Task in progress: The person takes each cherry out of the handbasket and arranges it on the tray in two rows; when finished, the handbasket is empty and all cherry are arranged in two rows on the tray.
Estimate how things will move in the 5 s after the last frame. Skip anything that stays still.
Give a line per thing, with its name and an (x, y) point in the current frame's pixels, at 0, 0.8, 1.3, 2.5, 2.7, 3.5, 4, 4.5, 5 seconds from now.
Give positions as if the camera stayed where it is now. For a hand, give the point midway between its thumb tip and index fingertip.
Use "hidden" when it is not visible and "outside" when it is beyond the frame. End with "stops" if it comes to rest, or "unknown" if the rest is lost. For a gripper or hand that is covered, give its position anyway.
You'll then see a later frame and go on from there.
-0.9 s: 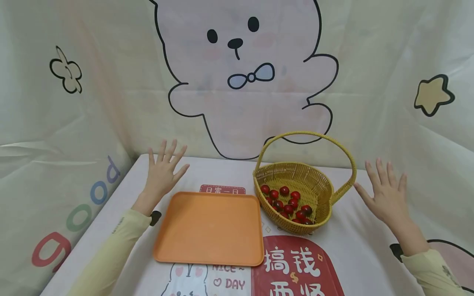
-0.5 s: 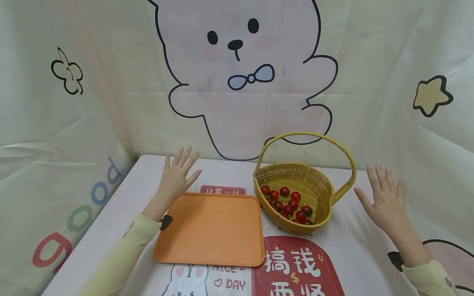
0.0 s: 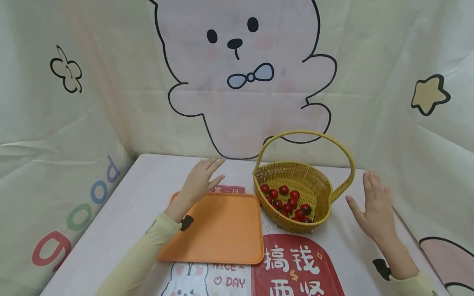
red cherry: (264, 189) (264, 189) (264, 189) (266, 191) (266, 191) (267, 189) (268, 183) (270, 178) (266, 176)
left hand: (227, 169) (263, 179) (274, 180) (277, 184) (278, 184) (274, 185) (275, 185) (277, 181) (273, 176)
right hand: (361, 188) (331, 196) stops

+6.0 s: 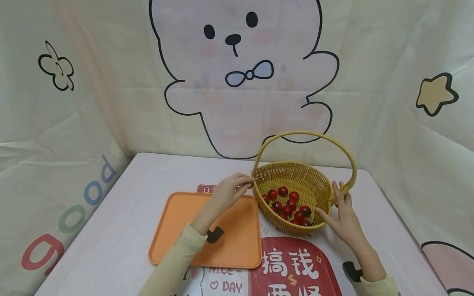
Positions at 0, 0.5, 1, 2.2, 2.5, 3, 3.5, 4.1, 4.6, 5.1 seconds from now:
red cherry: (248, 184) (242, 194) (242, 203) (242, 211) stops
left hand: (256, 185) (250, 196) (249, 206) (249, 213) (249, 206) (264, 192) (273, 194) (274, 198) stops

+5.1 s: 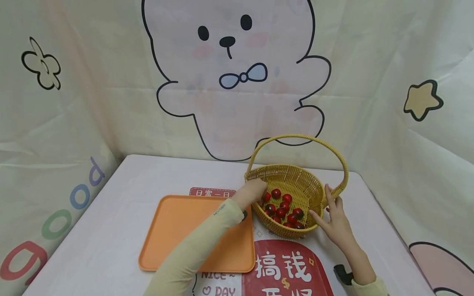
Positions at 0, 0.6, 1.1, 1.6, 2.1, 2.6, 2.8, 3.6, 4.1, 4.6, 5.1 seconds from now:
red cherry: hidden hidden (262, 195) (261, 190) (250, 192) (236, 199) (232, 201) (226, 209) (226, 212) stops
left hand: (265, 203) (267, 203) (269, 199) (267, 193) (256, 194) (241, 201) (238, 203) (230, 212) (230, 214) (229, 214) (240, 205)

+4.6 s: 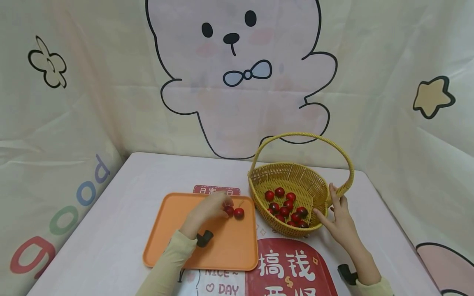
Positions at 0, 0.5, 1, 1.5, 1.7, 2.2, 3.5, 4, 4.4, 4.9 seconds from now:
red cherry: (270, 196) (270, 196) (270, 196) (270, 196) (270, 196) (270, 196) (271, 195) (269, 192) (263, 191) (243, 193)
left hand: (233, 212) (243, 203) (267, 197) (275, 196) (277, 197) (272, 195) (277, 199) (275, 196) (270, 194) (248, 196)

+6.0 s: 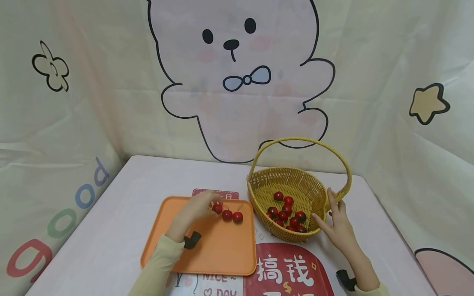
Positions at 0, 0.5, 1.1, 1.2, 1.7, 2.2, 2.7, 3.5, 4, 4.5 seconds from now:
left hand: (222, 212) (222, 216) (222, 216) (222, 216) (222, 216) (233, 206) (260, 203) (279, 201) (284, 196) (286, 198)

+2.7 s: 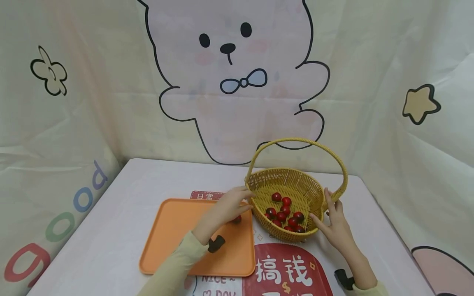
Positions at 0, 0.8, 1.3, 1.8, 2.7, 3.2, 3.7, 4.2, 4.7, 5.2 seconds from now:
red cherry: (276, 197) (276, 197) (276, 197) (277, 197) (278, 196) (275, 197) (268, 202) (259, 202) (246, 203) (233, 202)
left hand: (258, 204) (277, 202) (282, 197) (284, 199) (284, 199) (281, 200) (274, 204) (264, 204) (252, 205) (237, 206)

